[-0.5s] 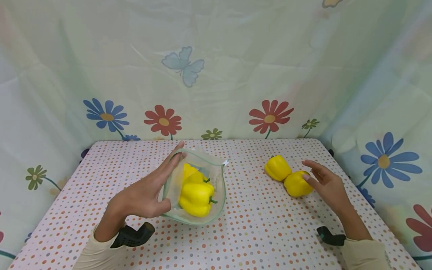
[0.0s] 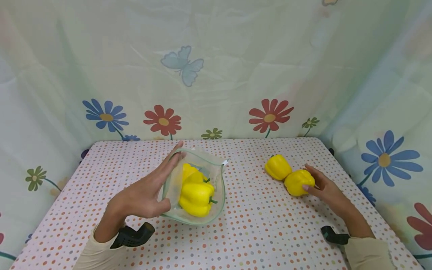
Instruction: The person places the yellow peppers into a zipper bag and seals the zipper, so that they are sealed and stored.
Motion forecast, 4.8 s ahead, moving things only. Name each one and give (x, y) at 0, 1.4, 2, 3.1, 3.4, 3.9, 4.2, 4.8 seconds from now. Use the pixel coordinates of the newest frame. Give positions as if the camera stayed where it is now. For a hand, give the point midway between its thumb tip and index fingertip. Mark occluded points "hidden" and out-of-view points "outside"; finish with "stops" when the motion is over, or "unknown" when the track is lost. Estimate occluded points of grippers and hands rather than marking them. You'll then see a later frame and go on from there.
yellow bell pepper: (299, 183) (297, 177) (284, 174) (255, 178) (245, 182) (221, 191) (208, 197) (204, 186)
left hand: (187, 175) (189, 176) (189, 176) (190, 176) (190, 175) (191, 176) (191, 176) (195, 180)
right hand: (314, 175) (307, 173) (296, 170) (268, 173) (257, 177) (232, 188) (220, 193) (216, 182)

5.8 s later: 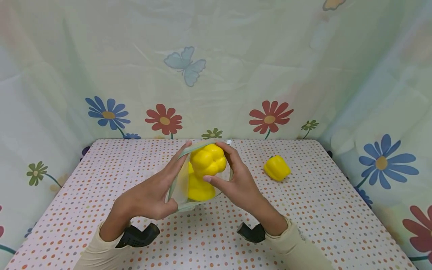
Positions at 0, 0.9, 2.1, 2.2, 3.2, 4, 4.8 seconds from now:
clear zipper bag with green rim: (198, 177) (196, 176) (196, 177) (195, 179) (193, 191) stops
yellow bell pepper: (208, 161) (202, 163) (199, 163) (200, 164) (200, 179) stops
right hand: (220, 160) (216, 163) (224, 170) (228, 171) (268, 157) (287, 154) (288, 159)

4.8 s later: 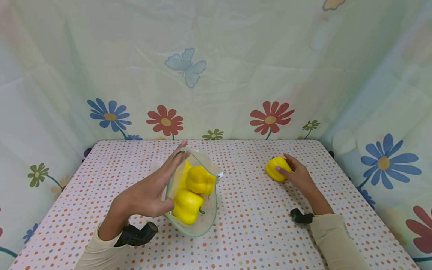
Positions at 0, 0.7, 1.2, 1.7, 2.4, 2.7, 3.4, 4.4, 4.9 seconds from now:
clear zipper bag with green rim: (193, 192) (193, 193) (195, 194) (196, 194) (196, 195) (196, 195) (196, 196) (202, 197) (197, 192)
yellow bell pepper: (277, 169) (277, 168) (264, 167) (255, 169) (247, 173) (234, 183) (206, 194) (200, 186) (192, 184)
left hand: (189, 173) (191, 173) (195, 176) (195, 175) (197, 176) (197, 178) (200, 182) (203, 183) (195, 174)
right hand: (290, 159) (287, 162) (275, 162) (267, 165) (260, 170) (247, 178) (217, 191) (201, 186) (204, 186)

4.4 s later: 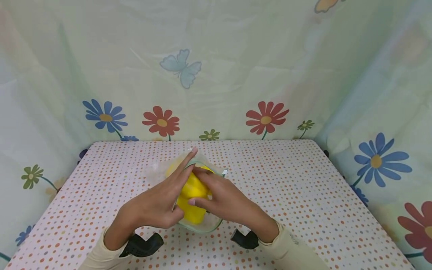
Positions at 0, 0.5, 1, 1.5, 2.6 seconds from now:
clear zipper bag with green rim: (198, 197) (193, 192) (192, 192) (192, 192) (200, 179)
yellow bell pepper: hidden hidden (202, 182) (201, 183) (214, 173)
yellow bell pepper: (194, 186) (188, 184) (186, 187) (186, 187) (193, 168)
left hand: (198, 183) (190, 174) (190, 173) (190, 173) (190, 160)
right hand: (197, 186) (200, 186) (227, 175) (221, 178) (249, 163)

